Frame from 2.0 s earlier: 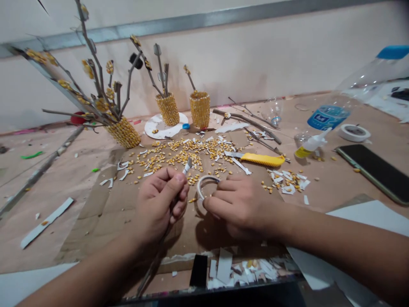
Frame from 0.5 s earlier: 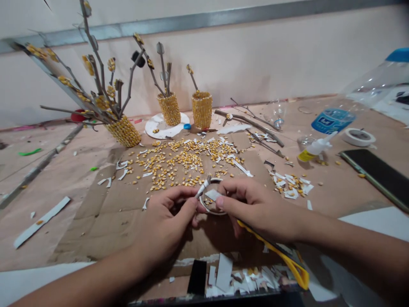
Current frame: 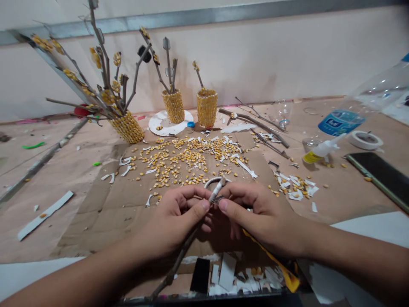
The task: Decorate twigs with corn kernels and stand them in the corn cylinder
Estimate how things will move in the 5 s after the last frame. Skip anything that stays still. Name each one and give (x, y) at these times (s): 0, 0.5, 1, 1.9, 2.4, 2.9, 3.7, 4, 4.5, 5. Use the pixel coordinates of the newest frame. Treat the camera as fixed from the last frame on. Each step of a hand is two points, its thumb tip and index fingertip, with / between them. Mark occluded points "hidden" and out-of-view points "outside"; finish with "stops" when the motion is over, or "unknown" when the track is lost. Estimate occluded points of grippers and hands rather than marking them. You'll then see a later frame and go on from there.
long bare twig: (188, 243) (206, 230) (208, 245) (213, 246) (215, 246) (214, 247) (215, 250) (213, 250) (212, 254) (212, 253)
yellow utility knife: (261, 246) (265, 245) (270, 252) (272, 257) (269, 253) (269, 254) (269, 255) (266, 241) (282, 250) (277, 245)
white tape backing strip: (218, 188) (181, 162) (216, 190) (216, 196) (215, 196) (214, 196) (212, 198) (213, 199) (221, 208) (218, 206)
left hand: (217, 200)/(215, 201) (193, 175)/(193, 177) (222, 211)/(218, 207) (228, 215)/(214, 217) (230, 219)/(214, 222) (230, 219)/(215, 221) (233, 224)/(214, 221) (233, 230)/(212, 218) (238, 249)/(220, 222) (239, 250)/(217, 220)
right hand: (216, 203)/(218, 216) (216, 194)/(228, 209) (216, 204)/(227, 224) (217, 216)/(220, 232) (215, 216)/(228, 235) (212, 218)/(229, 233) (212, 218)/(227, 231) (215, 205)/(229, 216) (220, 225)/(227, 220) (227, 220)/(229, 219)

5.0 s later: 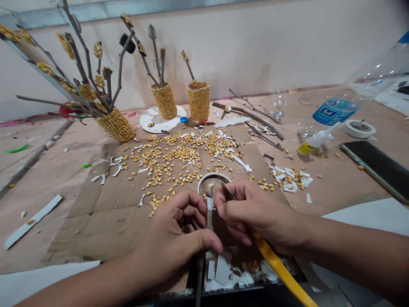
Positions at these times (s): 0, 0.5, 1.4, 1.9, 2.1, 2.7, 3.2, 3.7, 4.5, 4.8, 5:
long bare twig: (204, 253) (206, 254) (208, 233) (209, 223) (206, 238) (205, 239) (207, 243) (207, 245) (204, 248) (191, 244) (183, 242)
yellow utility knife: (266, 249) (268, 251) (240, 226) (254, 239) (264, 240) (262, 251) (265, 254) (265, 243) (264, 241) (263, 238) (262, 236)
white tape backing strip: (210, 204) (214, 207) (205, 208) (210, 204) (206, 195) (204, 191) (207, 192) (210, 200) (213, 205) (213, 199) (213, 196)
right hand: (219, 218)/(222, 217) (218, 222)/(224, 224) (209, 226)/(208, 227) (214, 220)/(210, 223) (219, 211)/(220, 211) (203, 206)/(212, 231) (205, 202)/(213, 229) (210, 213)/(216, 213) (221, 218)/(226, 221) (220, 210)/(224, 214) (220, 207)/(224, 210)

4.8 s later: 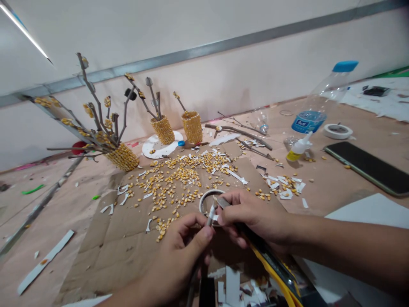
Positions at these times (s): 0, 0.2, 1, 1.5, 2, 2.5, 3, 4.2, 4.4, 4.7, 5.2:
long bare twig: (199, 263) (191, 261) (186, 261) (190, 264) (191, 261) (194, 263) (198, 265) (193, 260) (193, 260) (195, 260) (198, 263)
yellow utility knife: (259, 247) (257, 246) (255, 239) (256, 231) (263, 193) (260, 221) (262, 227) (274, 188) (278, 192) stops
white tape backing strip: (213, 216) (213, 213) (217, 207) (227, 184) (224, 170) stops
left hand: (214, 226)/(211, 236) (208, 220)/(208, 230) (201, 214)/(206, 228) (211, 222)/(204, 232) (209, 219)/(208, 233) (211, 224)/(212, 237) (219, 231)/(213, 242) (206, 220)/(209, 232) (206, 222)/(209, 233) (210, 222)/(211, 233) (210, 223)/(209, 231)
right hand: (219, 225)/(224, 228) (219, 222)/(223, 225) (228, 215)/(234, 214) (241, 196)/(245, 196) (227, 173)/(239, 172) (217, 216)/(213, 200) (213, 210)/(221, 207) (240, 158)/(238, 159) (240, 166)/(235, 170) (238, 167)/(235, 170) (239, 168)/(239, 173)

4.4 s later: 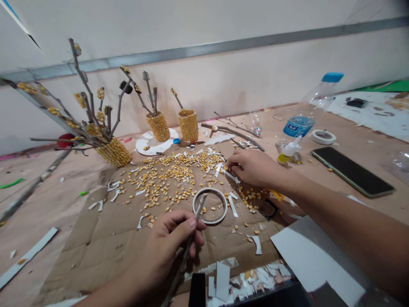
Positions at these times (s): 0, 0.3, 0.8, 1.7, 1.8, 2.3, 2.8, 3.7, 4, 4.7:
long bare twig: (185, 256) (187, 255) (190, 259) (195, 267) (195, 266) (197, 263) (198, 263) (198, 265) (198, 266) (202, 266)
yellow utility knife: (268, 191) (267, 191) (266, 192) (259, 181) stops
left hand: (199, 218)/(202, 230) (203, 218)/(204, 230) (204, 219)/(201, 228) (208, 237)/(205, 242) (208, 237)/(205, 242) (208, 236)/(205, 240) (208, 234)/(206, 238) (212, 234)/(204, 238) (213, 234)/(205, 239) (214, 235)/(208, 239)
right hand: (234, 166)/(229, 170) (232, 167)/(229, 170) (233, 168)/(232, 173) (201, 190)/(197, 190) (206, 187)/(204, 189) (217, 183)/(218, 187) (215, 182)/(213, 185) (215, 205)/(211, 210) (211, 207)/(209, 213) (210, 207)/(208, 213)

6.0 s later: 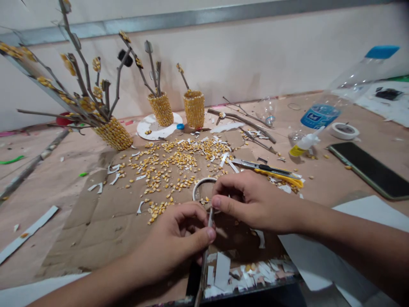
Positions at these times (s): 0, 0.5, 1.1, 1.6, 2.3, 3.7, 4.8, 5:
long bare twig: (205, 259) (206, 261) (201, 264) (194, 250) (198, 251) (203, 259) (185, 250) (185, 248)
yellow corn kernel: hidden hidden (210, 208) (195, 188) (200, 192) (212, 204) (198, 190) (197, 189)
yellow corn kernel: hidden hidden hidden hidden (213, 196) (216, 200) (201, 189) (201, 188)
left hand: (222, 234)/(212, 237) (222, 236)/(213, 240) (213, 239)/(208, 241) (203, 210)/(199, 215) (209, 214)/(204, 220) (220, 228)/(223, 240) (205, 210)/(206, 211) (204, 207)/(206, 211)
right hand: (209, 204)/(214, 206) (207, 210)/(220, 213) (216, 183)/(214, 182) (220, 197)/(222, 204) (216, 197)/(218, 190) (216, 220)/(217, 202) (213, 201)/(218, 202) (214, 198)/(216, 196)

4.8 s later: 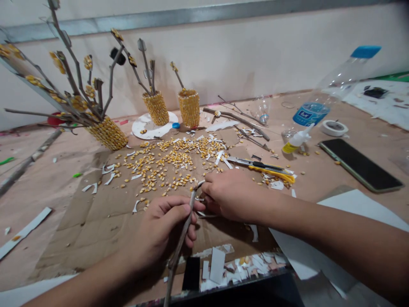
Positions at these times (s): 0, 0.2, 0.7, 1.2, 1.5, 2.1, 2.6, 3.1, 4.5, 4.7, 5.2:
long bare twig: (180, 246) (180, 244) (191, 247) (182, 241) (178, 241) (178, 243) (181, 248) (188, 247) (169, 245) stops
left hand: (199, 206)/(201, 208) (198, 204)/(201, 208) (197, 199)/(200, 202) (189, 194)/(194, 194) (195, 197)/(195, 209) (194, 196)/(196, 208) (202, 201)/(201, 214) (201, 204)/(199, 216) (188, 194)/(190, 201) stops
right hand: (208, 199)/(213, 200) (209, 196)/(211, 194) (210, 191)/(208, 195) (201, 206)/(202, 209) (202, 207)/(203, 209) (203, 192)/(202, 196) (200, 188)/(198, 193) (203, 191)/(202, 197) (206, 197)/(196, 198) (204, 199)/(198, 202) (208, 197)/(202, 195)

